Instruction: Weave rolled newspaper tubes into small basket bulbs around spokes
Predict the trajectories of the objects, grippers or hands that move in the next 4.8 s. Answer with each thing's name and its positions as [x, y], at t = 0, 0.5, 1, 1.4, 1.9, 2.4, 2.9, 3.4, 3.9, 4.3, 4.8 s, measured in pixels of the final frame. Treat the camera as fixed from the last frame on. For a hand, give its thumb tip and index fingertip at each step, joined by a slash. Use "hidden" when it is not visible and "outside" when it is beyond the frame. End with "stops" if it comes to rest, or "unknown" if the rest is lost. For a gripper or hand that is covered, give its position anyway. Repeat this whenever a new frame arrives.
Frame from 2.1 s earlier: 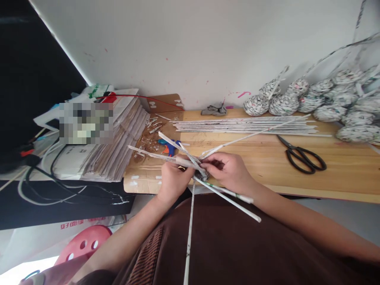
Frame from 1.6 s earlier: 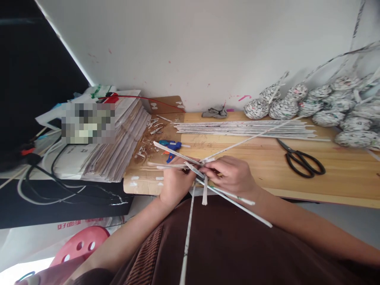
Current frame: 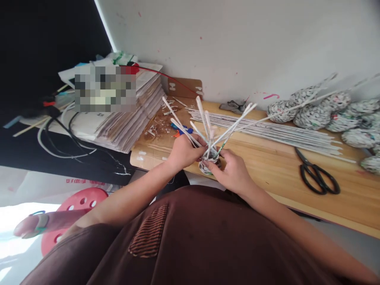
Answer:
woven newspaper bulb with spokes: [209, 161] [212, 162] [210, 155] [208, 155] [208, 159] [211, 158] [217, 156] [213, 159] stops
left hand: [206, 149]/[205, 149] [219, 132]/[214, 145] [217, 153]/[209, 129] [214, 145]/[218, 141] [210, 145]/[215, 145] [214, 149]/[214, 140] [214, 165]/[216, 146] [211, 148]/[214, 148] [209, 151]/[209, 154] [209, 151]/[212, 140] [211, 153]/[213, 151]
right hand: [206, 162]/[208, 156] [214, 152]/[210, 150] [224, 146]/[207, 147] [215, 153]/[213, 146] [217, 154]/[215, 143] [217, 156]/[214, 148] [224, 151]/[224, 146] [217, 155]/[217, 151] [215, 153]/[216, 147] [214, 154]/[215, 144] [223, 151]/[219, 152]

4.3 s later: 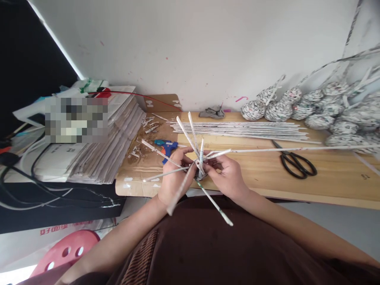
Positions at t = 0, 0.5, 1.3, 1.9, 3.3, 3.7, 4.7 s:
woven newspaper bulb with spokes: [199, 172] [201, 171] [204, 172] [201, 170] [204, 164] [202, 168] [199, 175]
left hand: [195, 162]/[196, 151] [198, 164]/[199, 162] [198, 163]/[204, 162] [194, 157]/[198, 155] [211, 137]/[204, 146] [213, 167]/[208, 151] [208, 170]/[201, 153]
right hand: [201, 165]/[200, 154] [208, 161]/[205, 162] [211, 165]/[207, 163] [208, 158]/[197, 158] [212, 143]/[214, 143] [212, 147]/[214, 147] [206, 164]/[212, 167]

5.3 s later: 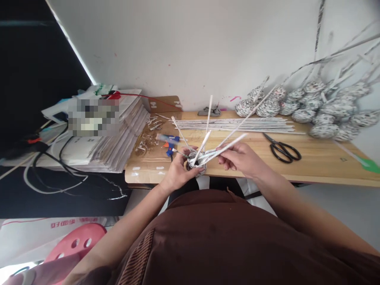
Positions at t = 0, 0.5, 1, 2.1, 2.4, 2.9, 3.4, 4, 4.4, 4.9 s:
woven newspaper bulb with spokes: [196, 162] [196, 164] [195, 162] [196, 153] [205, 147] [198, 144] [195, 140] [198, 140] [200, 144] [202, 144]
left hand: [203, 169]/[196, 150] [201, 171]/[198, 150] [203, 171]/[197, 153] [201, 162]/[201, 145] [203, 156]/[202, 136] [194, 147]/[195, 133] [190, 141]/[193, 130] [195, 137]/[196, 133] [197, 136]/[195, 132] [196, 141]/[199, 135]
right hand: [214, 149]/[216, 157] [212, 137]/[215, 137] [212, 139]/[223, 132] [216, 129]/[219, 131] [219, 117]/[222, 120] unknown

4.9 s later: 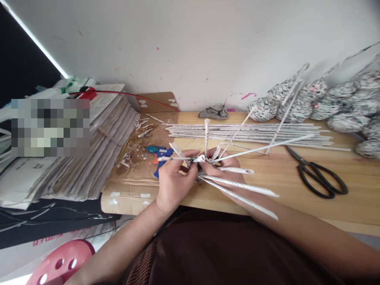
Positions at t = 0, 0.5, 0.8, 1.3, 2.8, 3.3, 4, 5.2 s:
woven newspaper bulb with spokes: [201, 168] [198, 170] [195, 169] [195, 170] [188, 167] [189, 171] [187, 169] [194, 188]
left hand: [193, 163]/[197, 155] [193, 166]/[194, 157] [192, 170]/[193, 169] [192, 168]/[194, 165] [183, 161]/[183, 159] [185, 163]/[189, 161] [182, 162]/[185, 160] [188, 173]/[186, 174]
right hand: [199, 162]/[203, 159] [201, 168]/[202, 164] [198, 170]/[201, 166] [196, 167]/[200, 161] [194, 158]/[199, 152] [192, 163]/[193, 162] [195, 168]/[195, 159] [191, 179]/[196, 173]

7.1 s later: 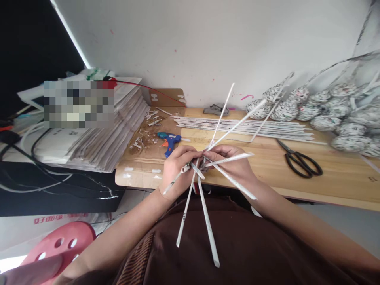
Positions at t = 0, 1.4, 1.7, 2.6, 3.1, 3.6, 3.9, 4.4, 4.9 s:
left hand: [201, 158]/[204, 155] [193, 159]/[197, 155] [197, 160]/[201, 158] [197, 164]/[204, 160] [197, 164]/[200, 166] [196, 164]/[199, 167] [195, 164]/[198, 167] [197, 162]/[202, 162] [196, 161]/[199, 160]
right hand: [202, 156]/[205, 154] [202, 160]/[201, 147] [201, 162]/[200, 147] [200, 164]/[199, 148] [205, 166]/[207, 156] [201, 161]/[203, 157] [201, 164]/[204, 163] [209, 167]/[205, 163] [208, 159]/[205, 156]

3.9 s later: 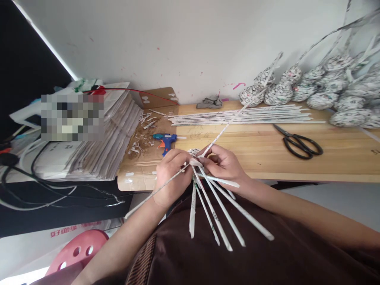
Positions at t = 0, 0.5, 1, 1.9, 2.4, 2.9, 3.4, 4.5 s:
left hand: [192, 160]/[195, 163] [194, 158]/[198, 158] [192, 157]/[195, 156] [197, 157]/[200, 156] [199, 157]/[198, 158] [197, 156]/[197, 157] [193, 156]/[195, 155] [189, 155]/[190, 152]
right hand: [197, 160]/[200, 159] [205, 162]/[201, 159] [203, 154]/[200, 152] [196, 143]/[201, 146] [197, 144]/[199, 149] [201, 155]/[198, 150] [201, 160]/[198, 161] [200, 156]/[197, 154]

